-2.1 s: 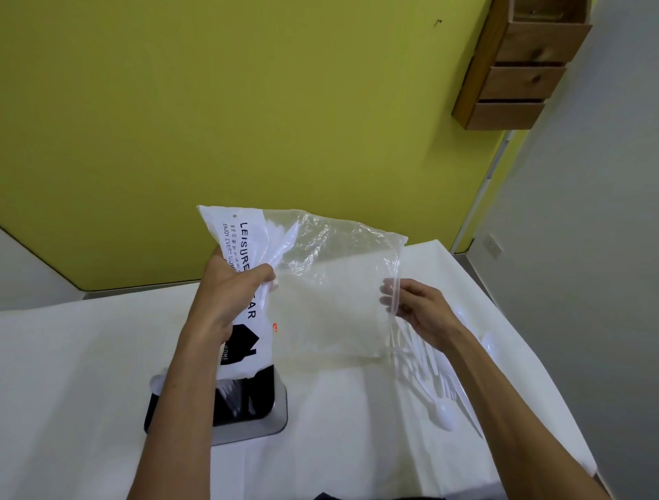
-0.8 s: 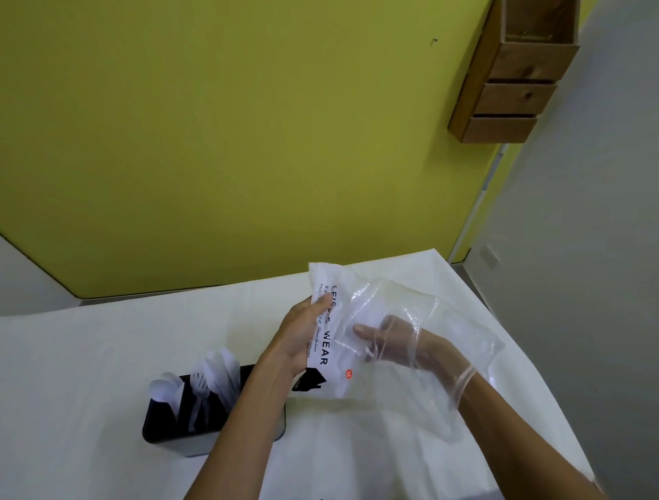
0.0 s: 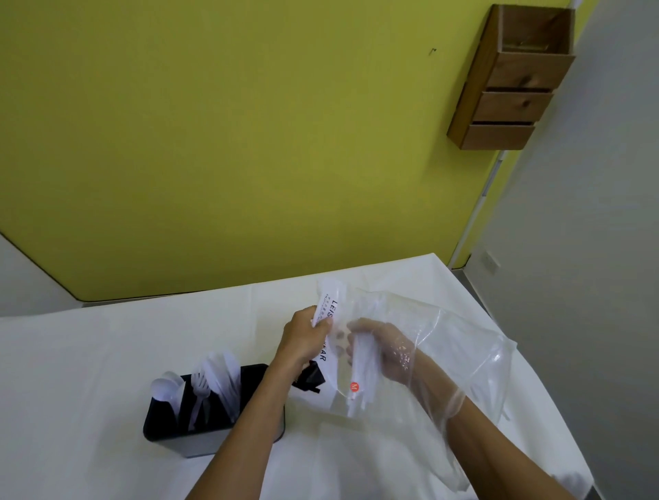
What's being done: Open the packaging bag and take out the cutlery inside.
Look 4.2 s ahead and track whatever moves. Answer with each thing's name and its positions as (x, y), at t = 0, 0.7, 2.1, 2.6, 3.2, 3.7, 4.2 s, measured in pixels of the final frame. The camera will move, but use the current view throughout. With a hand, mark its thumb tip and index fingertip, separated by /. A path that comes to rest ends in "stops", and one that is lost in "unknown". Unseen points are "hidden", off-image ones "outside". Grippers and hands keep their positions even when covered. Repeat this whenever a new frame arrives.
clear plastic packaging bag: (407, 361) (375, 345) (308, 320) (224, 287) outside outside outside
bundle of white plastic cutlery, mostly knives: (364, 356) (364, 340) (400, 372) (361, 373) stops
left hand: (327, 317)/(333, 319) (299, 287)/(299, 291) (243, 261)/(237, 258) (179, 243)/(185, 258) outside (82, 444)/(71, 420) (184, 308)/(185, 282)
right hand: (347, 329)/(344, 330) (352, 314)/(342, 328) (380, 361)/(402, 351) (316, 307)/(332, 298) (145, 304)/(131, 281) (119, 369)/(106, 363) (243, 296)/(235, 288)

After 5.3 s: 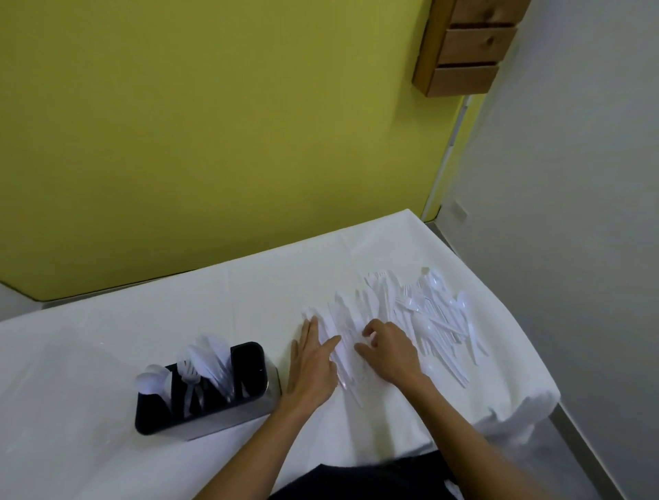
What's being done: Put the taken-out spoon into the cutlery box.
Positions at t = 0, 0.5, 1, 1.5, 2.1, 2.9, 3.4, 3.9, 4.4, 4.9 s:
bunch of white plastic spoons: hidden (327, 327) (307, 358) (316, 365) (307, 362) (320, 360) (346, 334) (344, 334) (346, 338) (353, 340)
left hand: (325, 357)/(336, 332) (332, 316)/(333, 317) (297, 344)/(305, 331) (304, 335)/(312, 329) (307, 306)/(308, 327) (319, 325)/(328, 328) (356, 321)/(361, 323) (354, 319)/(358, 330) (340, 300)/(345, 310) (359, 311)/(361, 317)
right hand: (357, 340)/(366, 334) (347, 340)/(353, 345) (361, 341)/(362, 328) (331, 346)/(338, 347) (343, 335)/(347, 348) (381, 333)/(380, 324) (386, 337)/(389, 328) (407, 325)/(411, 327) (428, 330)/(427, 333) (416, 327)/(423, 321)

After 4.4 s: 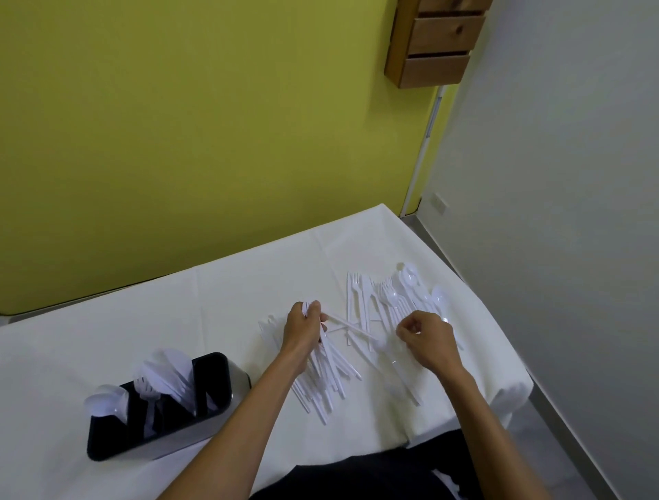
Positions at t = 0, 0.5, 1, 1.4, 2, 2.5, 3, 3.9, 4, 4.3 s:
bunch of white plastic spoons: (317, 342) (325, 344) (325, 342) (325, 341) (335, 330) (302, 304) (80, 381) (107, 408) (100, 432) (100, 432)
left hand: (312, 302)/(318, 312) (332, 312)/(334, 319) (337, 302)/(336, 315) (327, 311)/(331, 316) (350, 281)/(346, 296) (286, 260)/(295, 274) (45, 322)/(71, 348) (144, 356)/(123, 345) (138, 355)/(129, 342) (124, 366)/(144, 346)
right hand: (402, 328)/(401, 331) (390, 326)/(397, 319) (382, 322)/(381, 330) (383, 320)/(392, 326) (364, 324)/(370, 332) (334, 300)/(310, 310) (197, 356)/(176, 349) (191, 372)/(177, 352) (195, 369)/(179, 351) (196, 366)/(181, 351)

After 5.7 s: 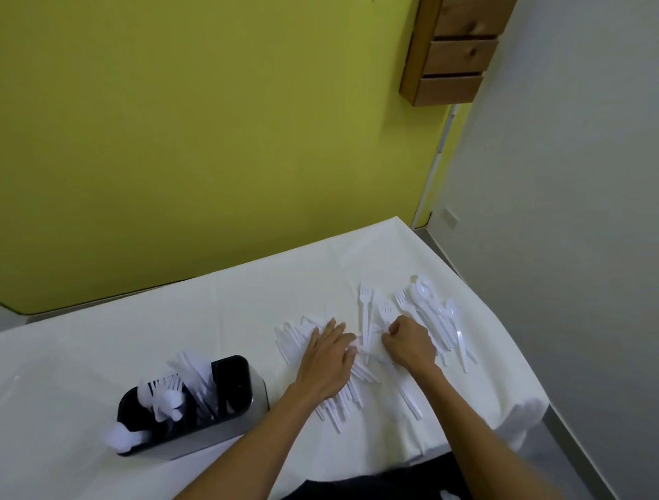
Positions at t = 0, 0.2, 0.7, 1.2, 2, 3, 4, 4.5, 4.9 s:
bunch of white plastic forks: hidden (376, 324) (330, 354) (331, 352) (346, 337) (348, 345) (362, 342) (351, 346) (354, 344)
left hand: (350, 343)/(352, 332) (351, 320)/(347, 311) (322, 303)/(333, 305) (346, 319)/(343, 329) (357, 292)/(358, 301) (363, 299)/(357, 310) (362, 302)/(365, 309) (348, 314)/(348, 315) (337, 284)/(338, 304)
right hand: (391, 335)/(396, 339) (378, 326)/(380, 328) (365, 324)/(373, 320) (371, 342)/(373, 345) (364, 342)/(374, 348) (398, 331)/(402, 335) (406, 320)/(401, 321) (436, 330)/(436, 331) (427, 336)/(427, 328)

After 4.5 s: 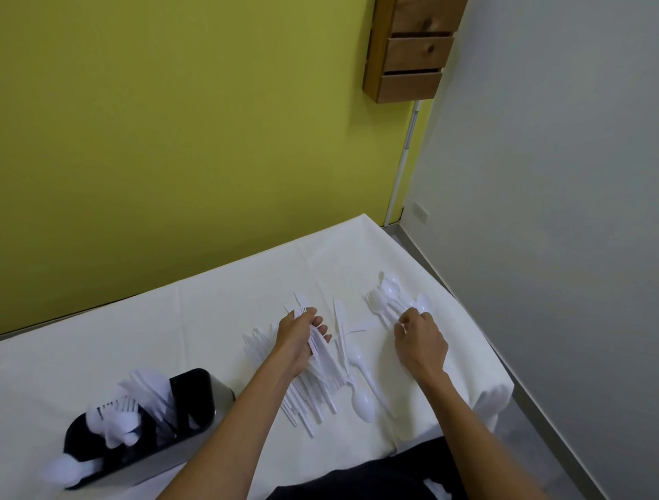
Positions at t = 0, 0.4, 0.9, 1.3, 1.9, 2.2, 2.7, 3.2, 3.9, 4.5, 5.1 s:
bunch of white plastic forks: (321, 348) (322, 346) (325, 354) (340, 374) (320, 360) (310, 349) (298, 342) (300, 338) (272, 316) (63, 419) (87, 434)
left hand: (316, 316)/(316, 317) (303, 286)/(304, 307) (316, 305)/(317, 322) (345, 320)/(340, 336) (313, 325)/(317, 325) (305, 319)/(304, 306) (300, 298)/(306, 308) (285, 293)/(297, 299) (243, 273)/(258, 293) (43, 347)/(59, 386) (85, 378)/(85, 411)
right hand: (405, 325)/(405, 326) (397, 332)/(397, 324) (399, 335)/(401, 337) (354, 356)/(351, 363) (374, 343)/(373, 329) (389, 330)/(400, 310) (382, 334)/(387, 320) (395, 326)/(395, 313) (302, 312)/(288, 311) (194, 378)/(183, 360) (196, 385)/(187, 363)

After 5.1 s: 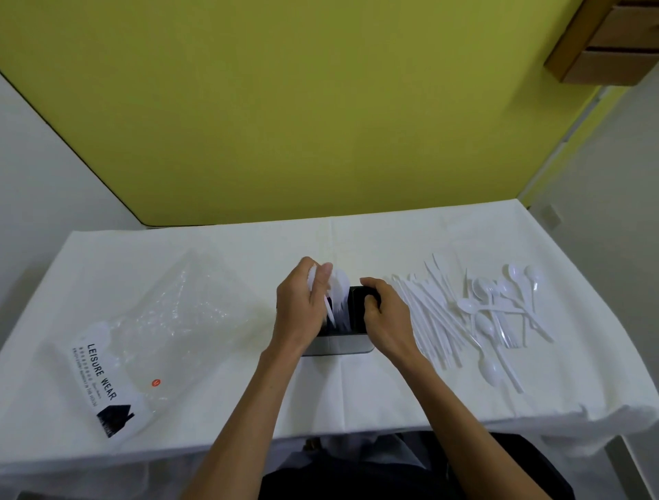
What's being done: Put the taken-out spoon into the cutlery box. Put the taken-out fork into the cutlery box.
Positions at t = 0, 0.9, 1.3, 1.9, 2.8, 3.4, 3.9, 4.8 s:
bunch of white plastic forks: (321, 299) (312, 290) (324, 306) stops
small bunch of white plastic spoons: hidden hidden hidden hidden hidden (493, 301) (446, 311) (441, 311)
left hand: (325, 261)/(314, 284) (314, 251)/(309, 271) (345, 301)/(313, 262) (362, 281)/(329, 241) (424, 317)/(432, 300) (479, 299)/(469, 284) (447, 284)/(452, 287) (456, 286)/(450, 283)
right hand: (373, 298)/(364, 279) (375, 301)/(365, 280) (373, 300)/(364, 281) (391, 292)/(383, 280) (507, 339)/(497, 311) (504, 315)/(502, 313) (505, 342)/(511, 349) (506, 331)/(504, 338)

